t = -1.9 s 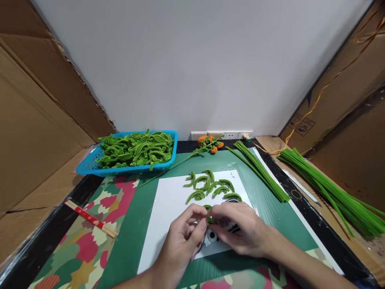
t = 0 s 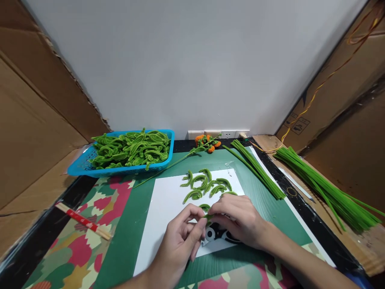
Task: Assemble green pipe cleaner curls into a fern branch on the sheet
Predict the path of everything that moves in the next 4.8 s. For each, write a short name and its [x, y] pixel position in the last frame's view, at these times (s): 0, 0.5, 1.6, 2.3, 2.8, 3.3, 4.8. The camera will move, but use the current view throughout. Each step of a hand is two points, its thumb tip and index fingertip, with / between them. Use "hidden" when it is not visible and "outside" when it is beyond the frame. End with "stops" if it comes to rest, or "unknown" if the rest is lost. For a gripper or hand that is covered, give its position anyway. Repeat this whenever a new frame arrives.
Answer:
short green pipe cleaner piece: [208, 217] [208, 217] [206, 225] [206, 224] [203, 223] [200, 223] [208, 217]
left hand: [205, 218]/[203, 221] [204, 217]/[203, 220] [204, 224]/[200, 228] [204, 223]/[196, 230] [203, 220]/[197, 226] [203, 221]/[198, 225] [208, 216]/[207, 218]
right hand: [213, 217]/[210, 217] [211, 221]/[213, 221] [214, 225]/[209, 232] [215, 229]/[207, 230] [212, 228]/[205, 227] [216, 226]/[206, 222] [218, 216]/[217, 221]

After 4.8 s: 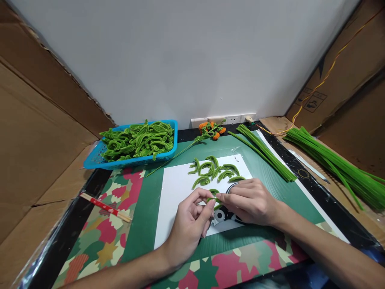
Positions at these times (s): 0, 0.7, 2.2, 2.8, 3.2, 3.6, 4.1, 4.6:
short green pipe cleaner piece: [214, 200] [215, 202] [223, 197] [220, 196] [219, 199] [221, 195] [219, 193] [220, 199]
left hand: [215, 199]/[213, 201] [216, 202]/[214, 204] [216, 206]/[220, 202] [221, 196]/[216, 197] [220, 200]/[216, 203] [214, 206]/[219, 210] [221, 194]/[213, 198] [216, 204]/[213, 210]
right hand: [224, 198]/[223, 203] [224, 203]/[220, 205] [220, 192]/[226, 202] [228, 197]/[222, 197] [226, 194]/[228, 203] [218, 189]/[230, 203] [225, 194]/[222, 194] [225, 199]/[225, 205]

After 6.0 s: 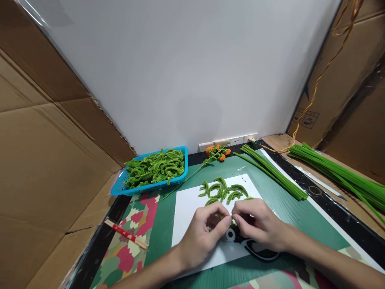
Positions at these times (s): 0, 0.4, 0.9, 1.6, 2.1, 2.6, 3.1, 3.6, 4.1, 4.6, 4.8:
short green pipe cleaner piece: [232, 218] [231, 217] [234, 218] [234, 220] [231, 214] [229, 223] [227, 221] [230, 225] [230, 227] [232, 224] [231, 223]
left hand: [231, 219]/[228, 227] [228, 226]/[228, 227] [235, 215]/[230, 224] [235, 225]/[230, 229] [236, 214]/[230, 219] [230, 222]/[223, 235] [228, 223]/[223, 238] [229, 218]/[230, 240] [229, 219]/[230, 245] [233, 226]/[234, 254] [232, 225]/[232, 258]
right hand: [234, 219]/[242, 227] [227, 216]/[239, 224] [239, 217]/[242, 225] [234, 223]/[244, 235] [235, 216]/[241, 226] [235, 221]/[237, 229] [232, 218]/[238, 231] [232, 220]/[234, 225] [233, 224]/[233, 228] [235, 227]/[230, 224] [234, 228]/[227, 222]

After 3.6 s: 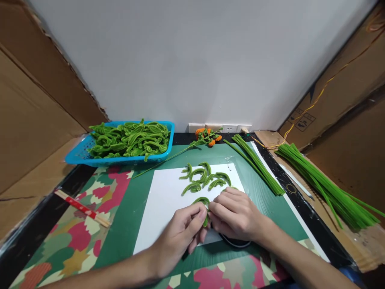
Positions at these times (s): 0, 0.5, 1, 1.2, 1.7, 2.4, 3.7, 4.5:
short green pipe cleaner piece: [207, 215] [208, 218] [211, 214] [209, 213] [213, 212] [238, 183] [229, 205] [230, 205]
left hand: [208, 208]/[204, 230] [207, 210]/[204, 235] [211, 217]/[206, 244] [210, 216]/[203, 248] [210, 225]/[212, 253] outside/[237, 271] outside/[216, 284] outside/[216, 283]
right hand: [211, 211]/[212, 216] [211, 215]/[210, 219] [212, 217]/[207, 214] [211, 219]/[205, 213] [221, 211]/[211, 212] [241, 182]/[234, 183] [233, 203]/[232, 207] [233, 206]/[237, 206]

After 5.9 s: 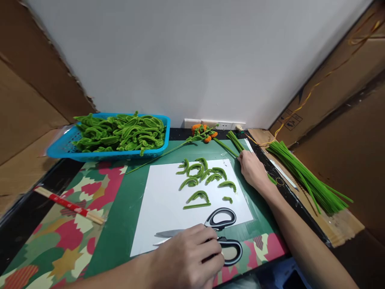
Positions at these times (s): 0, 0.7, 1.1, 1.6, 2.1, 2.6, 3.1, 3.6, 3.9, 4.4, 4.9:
long green pipe cleaner: hidden [208, 168] [202, 203] [213, 176] [218, 168] [212, 182] [233, 170] [229, 170] [227, 171] [224, 173] [222, 174]
left hand: [217, 275]/[221, 273] [193, 214]/[203, 219] [189, 202]/[197, 204] [196, 204]/[193, 229] [198, 203]/[197, 217] [195, 193]/[187, 197] [206, 205]/[202, 208] [211, 206]/[214, 213] [215, 212]/[214, 224] [214, 216]/[212, 231] [217, 218]/[213, 234]
right hand: [240, 158]/[240, 161] [234, 170]/[230, 168] [232, 181]/[225, 176] [230, 168]/[226, 162] [235, 168]/[230, 171] [227, 199]/[222, 201] [238, 190]/[231, 183] [228, 185]/[223, 182] [223, 187]/[221, 184] [225, 182]/[219, 185] [225, 178]/[218, 168]

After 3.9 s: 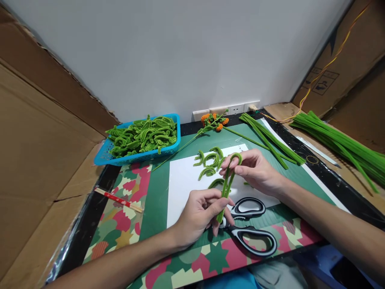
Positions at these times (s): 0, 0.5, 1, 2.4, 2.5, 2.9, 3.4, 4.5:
long green pipe cleaner: [238, 155] [235, 157] [233, 158] [233, 162] [234, 162] [240, 161] [246, 164] [247, 166]
black and white scissors: [229, 222] [229, 222] [229, 222] [229, 222] [229, 222] [229, 222] [230, 232] [231, 233]
left hand: [230, 197]/[233, 207] [230, 200]/[231, 214] [233, 202]/[232, 216] [237, 209]/[234, 223] [238, 209]/[236, 220] [239, 209]/[238, 221] [238, 208]/[238, 222] [243, 216]/[239, 232]
right hand: [234, 172]/[232, 168] [235, 166]/[230, 170] [235, 162]/[228, 153] [230, 162]/[229, 162] [231, 163]/[230, 162] [240, 171]/[235, 162] [243, 177]/[240, 167] [245, 177]/[241, 169]

